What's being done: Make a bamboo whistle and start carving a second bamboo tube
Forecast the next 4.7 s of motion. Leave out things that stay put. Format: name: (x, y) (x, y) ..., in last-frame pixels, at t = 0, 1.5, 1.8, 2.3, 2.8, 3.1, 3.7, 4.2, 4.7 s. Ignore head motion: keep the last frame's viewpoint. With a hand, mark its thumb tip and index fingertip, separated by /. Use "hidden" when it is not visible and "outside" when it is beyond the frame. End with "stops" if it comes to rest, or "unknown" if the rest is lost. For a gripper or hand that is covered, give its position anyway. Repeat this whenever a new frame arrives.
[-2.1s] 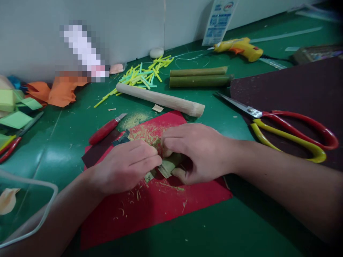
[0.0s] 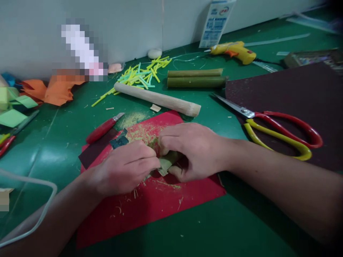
small thin metal saw blade: (161, 169) (162, 171) (163, 171) (155, 163) (164, 172) (168, 172) (167, 170) (163, 168) (165, 171)
left hand: (155, 165)/(160, 168) (154, 163)/(160, 166) (154, 164)/(160, 166) (148, 157)/(154, 158) (155, 167)/(164, 170) (160, 167)/(169, 172) (161, 164)/(166, 168) (158, 165)/(162, 172) (161, 168)/(166, 174)
right hand: (173, 167)/(166, 157) (173, 167)/(166, 158) (172, 163)/(166, 158) (170, 163)/(163, 153) (157, 152)/(168, 155) (150, 146)/(169, 150) (147, 144)/(167, 146) stops

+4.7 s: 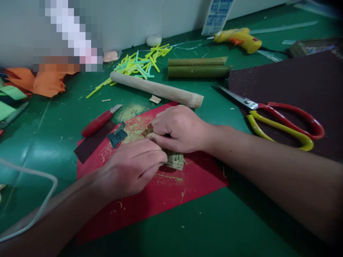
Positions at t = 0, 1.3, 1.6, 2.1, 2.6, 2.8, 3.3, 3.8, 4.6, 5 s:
short green bamboo tube: (176, 149) (176, 149) (177, 148) (173, 149) (175, 149) (173, 148) (187, 151) (165, 147) stops
small thin metal saw blade: (167, 163) (167, 167) (165, 164) (163, 164) (164, 163) (166, 162) (176, 174) (164, 160) (157, 162) (161, 163)
left hand: (162, 161)/(167, 167) (157, 165)/(166, 170) (155, 162)/(164, 164) (151, 161)/(162, 162) (155, 161)/(163, 162) (158, 161)/(166, 161) (167, 172)/(175, 173) (156, 158)/(164, 160) (150, 159)/(156, 164) (151, 162)/(156, 166)
right hand: (149, 136)/(169, 139) (146, 134)/(166, 139) (151, 134)/(170, 138) (148, 126)/(162, 133) (151, 126)/(162, 130) (145, 130)/(159, 135) (153, 127)/(160, 132) (161, 141)/(164, 136) (157, 137)/(160, 140) (156, 137)/(160, 140)

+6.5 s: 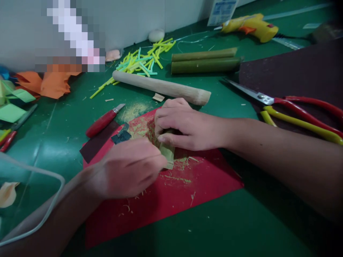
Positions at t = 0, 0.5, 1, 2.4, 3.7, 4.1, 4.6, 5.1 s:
short green bamboo tube: (167, 148) (167, 148) (170, 147) (167, 154) (162, 132) stops
small thin metal saw blade: (166, 166) (163, 164) hidden (140, 133) (146, 128) (149, 127) (148, 128) (148, 131)
left hand: (159, 165)/(161, 170) (158, 165)/(161, 171) (160, 164)/(160, 174) (134, 132)/(139, 131) (144, 131)/(151, 127) (142, 133)/(152, 129) (143, 131)/(150, 130) (143, 130)/(150, 131)
right hand: (159, 138)/(165, 140) (159, 138)/(165, 141) (160, 138)/(165, 141) (175, 156)/(156, 155) (166, 134)/(164, 134) stops

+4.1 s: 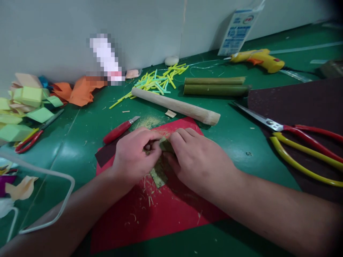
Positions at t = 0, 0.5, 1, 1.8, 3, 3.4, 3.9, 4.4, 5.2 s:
short green bamboo tube: (171, 147) (171, 147) (171, 148) (171, 147) (175, 153) (174, 165) (171, 171) stops
small thin metal saw blade: (160, 141) (159, 142) (159, 143) (158, 141) (166, 162) (166, 170) (163, 178) (164, 179) (165, 181)
left hand: (153, 145)/(162, 143) (154, 144)/(161, 143) (154, 142)/(161, 144) (155, 140)/(159, 135) (162, 155)/(164, 157) (158, 162)/(165, 163) (157, 170)/(161, 175) stops
right hand: (175, 149)/(172, 150) (174, 150)/(171, 150) (174, 150)/(171, 149) (170, 152)/(172, 147) (181, 156)/(166, 156) (184, 168)/(172, 167) (174, 180)/(166, 167) (172, 179)/(169, 167) (173, 178)/(169, 166)

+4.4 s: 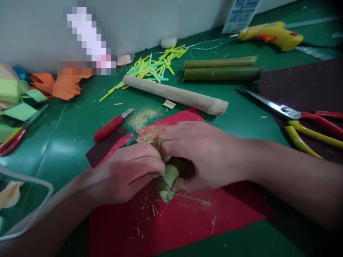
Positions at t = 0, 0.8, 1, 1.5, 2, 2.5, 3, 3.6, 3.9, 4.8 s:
short green bamboo tube: (173, 169) (172, 171) (172, 170) (171, 169) (169, 166) (171, 162) (172, 168) (177, 164) stops
left hand: (156, 172)/(162, 178) (155, 173)/(162, 178) (154, 171)/(160, 177) (156, 172)/(161, 178) (153, 168)/(158, 172) (151, 169)/(157, 171) (157, 172)/(162, 176) (157, 172)/(163, 176) (161, 174)/(168, 178) (157, 174)/(165, 178)
right hand: (173, 179)/(169, 166) (174, 178)/(169, 165) (175, 178)/(170, 165) (174, 179)/(171, 166) (168, 180)/(165, 164) (178, 168)/(168, 162) (180, 172)/(168, 165) (176, 171)/(172, 165) stops

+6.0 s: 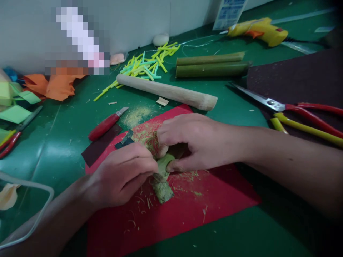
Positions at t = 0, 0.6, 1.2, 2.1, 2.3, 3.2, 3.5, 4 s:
short green bamboo tube: (169, 158) (166, 157) (165, 156) (165, 155) (166, 155) (161, 149) (160, 151) (158, 142)
small thin metal saw blade: (159, 175) (152, 170) (152, 170) (153, 167) (153, 167) (143, 145) (144, 147) (131, 141)
left hand: (149, 168)/(158, 171) (143, 165)/(152, 166) (143, 164)/(153, 165) (145, 162)/(154, 165) (144, 161)/(152, 165) (138, 145)/(142, 139) (141, 147)/(147, 143) (127, 140)/(127, 135)
right hand: (169, 167)/(164, 158) (164, 153)/(158, 156) (163, 153)/(164, 154) (164, 152)/(162, 155) (172, 160)/(161, 153) (168, 149)/(171, 143) (167, 151)/(169, 145) (170, 145)/(169, 140)

